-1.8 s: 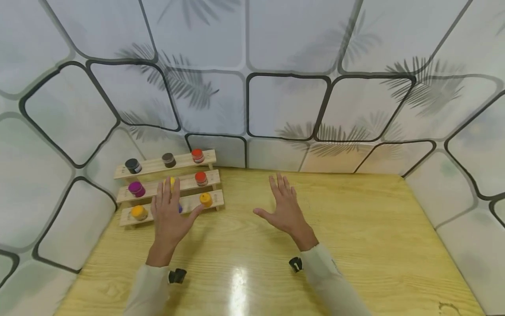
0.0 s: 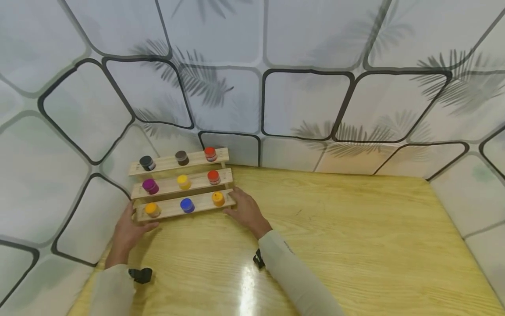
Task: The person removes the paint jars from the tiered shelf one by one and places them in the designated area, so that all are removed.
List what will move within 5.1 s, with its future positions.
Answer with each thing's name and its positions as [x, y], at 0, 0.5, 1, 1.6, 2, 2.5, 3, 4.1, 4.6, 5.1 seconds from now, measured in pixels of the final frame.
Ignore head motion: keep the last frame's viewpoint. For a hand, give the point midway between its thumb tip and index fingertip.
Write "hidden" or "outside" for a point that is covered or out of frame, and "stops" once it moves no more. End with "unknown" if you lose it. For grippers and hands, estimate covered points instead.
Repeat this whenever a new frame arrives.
wooden three-tier shelf: [182, 184] [183, 184] [183, 184] [194, 182] [202, 182] [216, 183] [236, 183] [273, 184] [281, 184] [282, 184]
left hand: [147, 211] [150, 212] [150, 213] [161, 209] [168, 208] [180, 207] [199, 206] [234, 203] [242, 203] [241, 203]
right hand: [226, 202] [226, 203] [227, 202] [237, 201] [245, 203] [258, 206] [277, 210] [313, 211] [321, 213] [325, 208]

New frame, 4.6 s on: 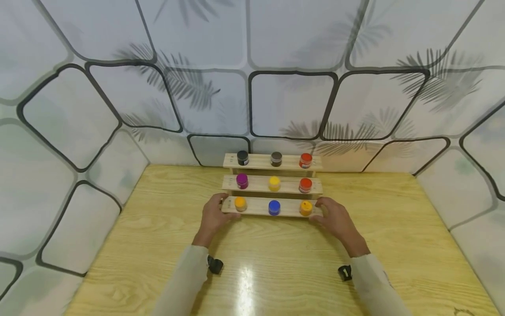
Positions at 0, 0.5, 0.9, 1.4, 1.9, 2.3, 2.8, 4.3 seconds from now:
black paint jar: [243, 158] [243, 158] [243, 158] [243, 158] [243, 158] [243, 158] [244, 158] [214, 161]
left hand: [233, 204] [233, 205] [226, 201] [217, 174] [232, 154] [242, 156] [244, 157] [217, 160]

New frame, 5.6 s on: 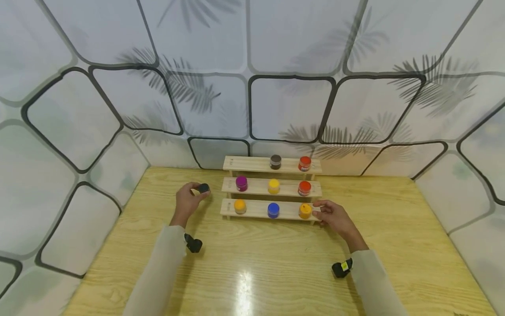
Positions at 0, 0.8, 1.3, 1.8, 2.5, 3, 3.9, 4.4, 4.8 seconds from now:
left hand: [205, 189] [205, 197] [205, 196] [205, 187] [219, 168] [237, 158] [257, 157] [264, 157] [272, 159]

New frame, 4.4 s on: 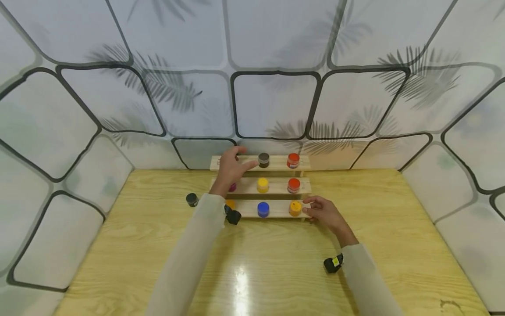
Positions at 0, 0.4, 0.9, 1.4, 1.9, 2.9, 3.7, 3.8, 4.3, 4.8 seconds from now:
dark brown paint jar: [264, 160] [264, 160] [264, 160] [263, 160] [261, 160] [244, 162] [228, 166] [225, 168] [213, 173] [205, 178]
left hand: [252, 155] [260, 158] [265, 161] [265, 161] [262, 161] [246, 164] [229, 168] [226, 169] [214, 175] [206, 180]

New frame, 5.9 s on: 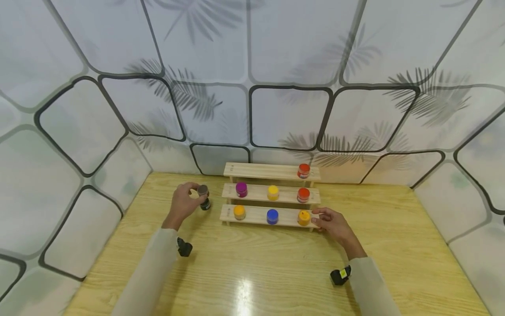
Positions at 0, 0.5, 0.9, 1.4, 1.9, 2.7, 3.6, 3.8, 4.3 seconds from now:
dark brown paint jar: [202, 191] [195, 193] [192, 196] [191, 199] [193, 202] stops
left hand: [204, 192] [197, 194] [193, 196] [193, 200] [194, 202] [195, 203] [188, 201] [188, 198] [197, 184]

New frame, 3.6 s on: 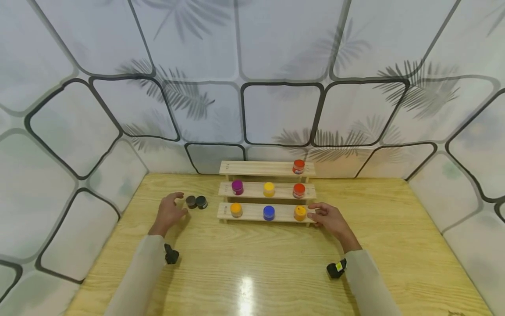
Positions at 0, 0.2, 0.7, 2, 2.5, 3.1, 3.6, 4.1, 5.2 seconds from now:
left hand: [184, 201] [185, 198] [192, 183] [224, 166] [242, 162] [262, 161] [281, 159] [295, 161] [300, 167]

